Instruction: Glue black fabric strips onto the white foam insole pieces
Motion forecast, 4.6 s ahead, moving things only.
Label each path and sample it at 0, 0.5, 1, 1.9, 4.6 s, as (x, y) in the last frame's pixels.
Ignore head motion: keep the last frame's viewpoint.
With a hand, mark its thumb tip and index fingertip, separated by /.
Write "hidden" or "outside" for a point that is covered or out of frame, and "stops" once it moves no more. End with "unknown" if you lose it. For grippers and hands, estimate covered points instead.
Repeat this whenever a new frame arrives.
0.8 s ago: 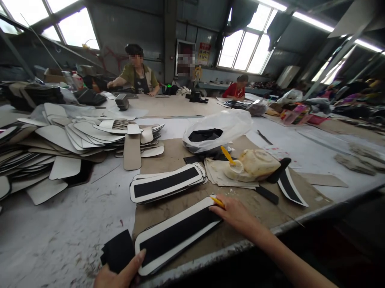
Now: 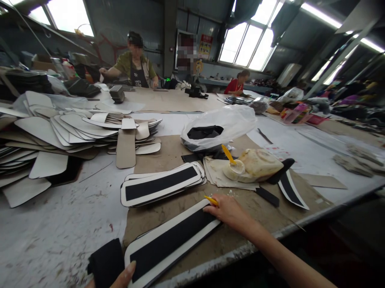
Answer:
yellow-handled glue brush: (212, 201) (212, 201) (227, 207) hidden (210, 237)
bunch of black fabric strips: hidden hidden (93, 276) outside (94, 281)
black fabric strip: (171, 242) (170, 242) (183, 227) (181, 220) (168, 171)
white foam insole piece: (171, 244) (171, 244) (177, 242) (175, 231) (169, 172)
right hand: (206, 207)/(211, 209) (208, 204)/(213, 205) (217, 205)/(221, 217) unknown

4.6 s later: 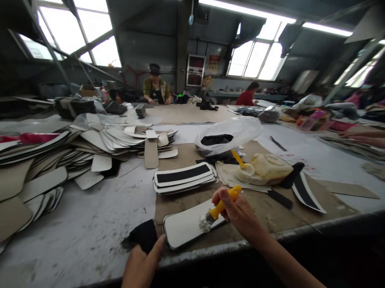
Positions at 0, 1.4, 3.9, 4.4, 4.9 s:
yellow-handled glue brush: (221, 206) (214, 229) hidden hidden (211, 213)
right hand: (220, 188)/(215, 203) (209, 228)/(207, 232) unknown

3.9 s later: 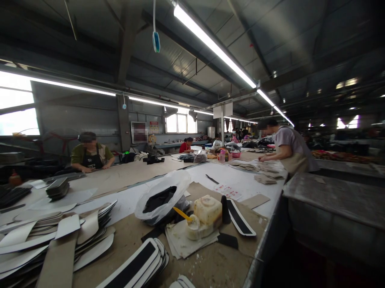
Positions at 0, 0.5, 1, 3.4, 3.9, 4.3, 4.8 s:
yellow-handled glue brush: hidden hidden outside outside (183, 269) outside (183, 286)
white foam insole piece: (179, 284) (179, 284) (179, 284) (179, 284) (179, 284) (179, 284) outside

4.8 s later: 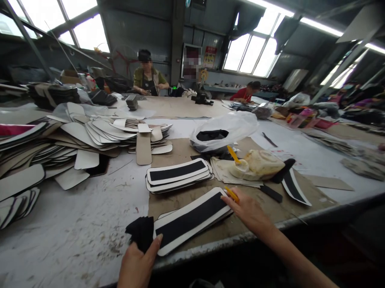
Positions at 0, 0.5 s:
yellow-handled glue brush: (232, 195) (248, 208)
bunch of black fabric strips: (141, 232) (120, 246)
left hand: (161, 232)/(154, 239) (146, 236)/(141, 228)
right hand: (225, 196)/(229, 199) (228, 201)/(237, 206)

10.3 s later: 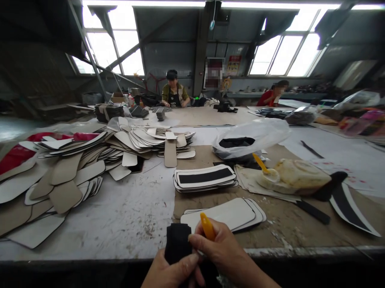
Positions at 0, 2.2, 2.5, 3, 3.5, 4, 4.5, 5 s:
yellow-handled glue brush: (208, 229) (274, 221) (255, 213) (249, 212) (248, 212) (252, 212) (248, 210) (252, 206)
bunch of black fabric strips: (179, 243) (167, 229) (177, 215) (182, 217) (176, 212) (178, 216) stops
black fabric strip: hidden (218, 231) (216, 219) stops
right hand: (188, 236)/(199, 240) (252, 216)/(257, 223) (248, 211)/(253, 215) (245, 211)/(250, 216) (245, 214)/(251, 219) (247, 212)/(251, 217) (249, 210)/(250, 214) (254, 208)/(253, 209)

